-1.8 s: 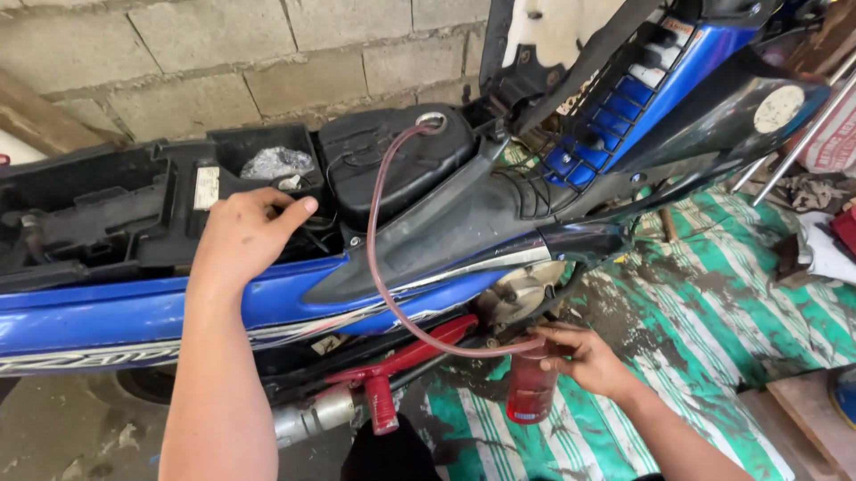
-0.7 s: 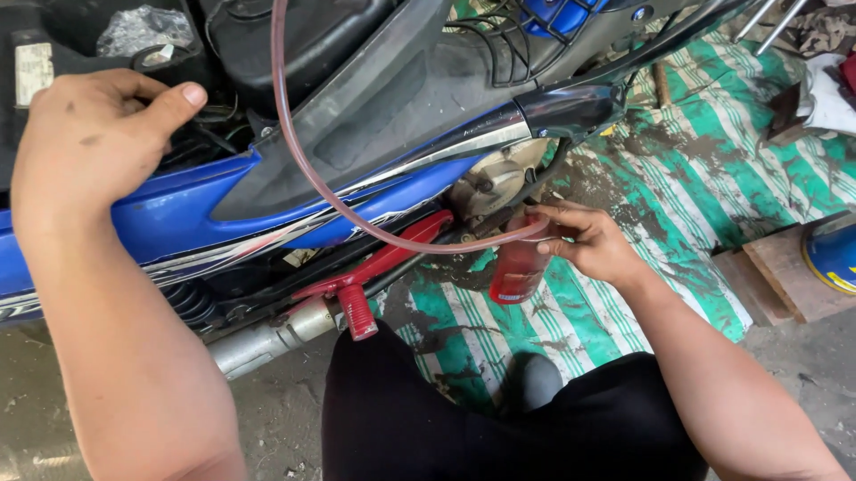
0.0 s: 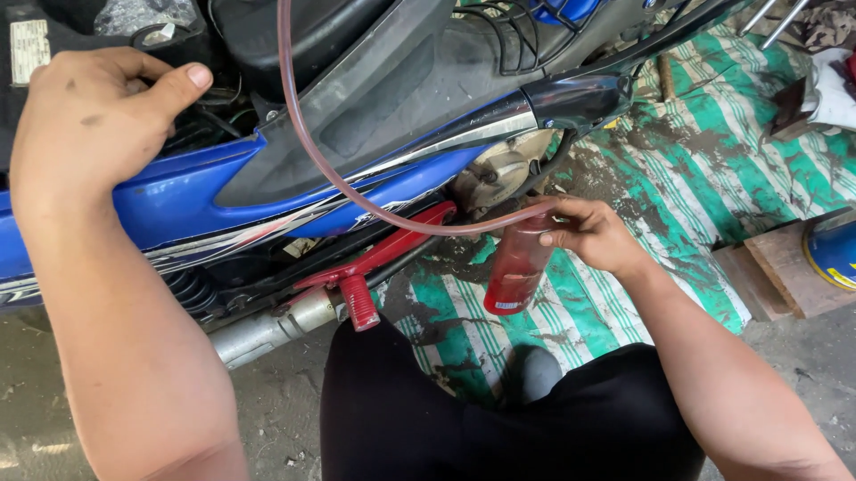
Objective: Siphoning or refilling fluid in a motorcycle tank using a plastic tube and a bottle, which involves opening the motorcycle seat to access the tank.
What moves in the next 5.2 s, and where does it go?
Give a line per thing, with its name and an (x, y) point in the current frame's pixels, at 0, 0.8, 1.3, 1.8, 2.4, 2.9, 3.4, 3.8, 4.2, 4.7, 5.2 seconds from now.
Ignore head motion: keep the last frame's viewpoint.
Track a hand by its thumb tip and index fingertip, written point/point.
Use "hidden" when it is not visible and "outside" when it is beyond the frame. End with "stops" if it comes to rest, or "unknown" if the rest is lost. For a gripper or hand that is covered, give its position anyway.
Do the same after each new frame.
clear plastic tube: (305, 142) (304, 136) (300, 140) (297, 139) (301, 143) (311, 157) (334, 163) (351, 164) (345, 167) (332, 160) (325, 156)
left hand: (197, 72)/(184, 98) (197, 71)/(183, 99) (195, 70)/(181, 94) (193, 69)/(180, 92) (197, 71)/(181, 96) (202, 74)/(187, 93) (224, 76)/(208, 98) (222, 61)/(218, 93) (219, 64)/(217, 94) (222, 71)/(208, 88) (217, 69)/(201, 90)
right hand: (540, 240)/(528, 207) (541, 242)/(529, 215) (540, 245)/(528, 209) (540, 244)/(527, 211) (539, 243)/(526, 211) (534, 243)/(524, 207) (530, 244)/(520, 212) (529, 233)/(517, 201) (521, 234)/(509, 202) (521, 238)/(513, 202) (531, 236)/(522, 202)

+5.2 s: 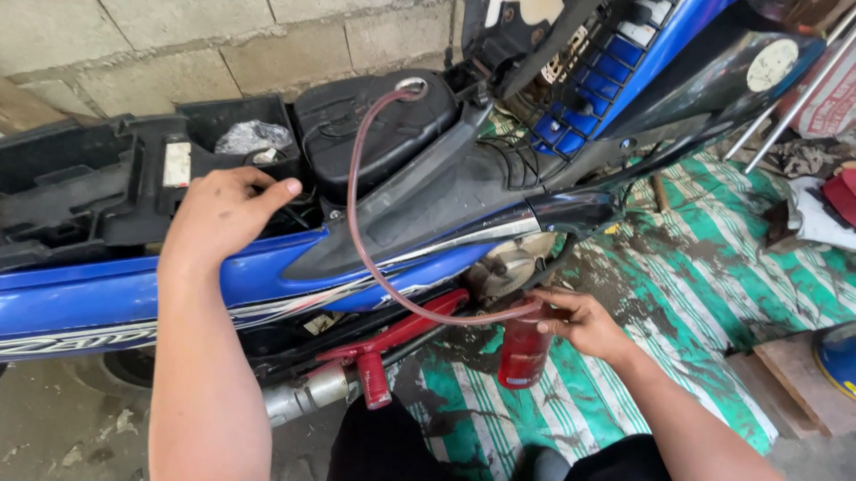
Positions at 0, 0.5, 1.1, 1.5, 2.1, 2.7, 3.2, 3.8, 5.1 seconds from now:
clear plastic tube: (358, 246) (345, 233) (346, 239) (356, 248) (345, 241) (317, 245) (303, 247) (277, 258) (285, 252)
plastic bottle with red fluid: (524, 349) (530, 347) (531, 350) (533, 353) stops
left hand: (297, 182)/(278, 194) (287, 181)/(270, 198) (288, 174)/(272, 190) (426, 84)/(392, 82) (353, 72)/(377, 83) (319, 92)/(347, 98) (330, 129)/(329, 134) (306, 163)/(316, 146) (310, 129)/(324, 125)
right hand: (536, 327)/(527, 296) (543, 326)/(533, 294) (541, 328)/(530, 296) (543, 331)/(530, 300) (547, 334)/(536, 302) (547, 334)/(535, 301) (551, 336)/(541, 305) (546, 337)/(538, 306) (544, 333)/(532, 303)

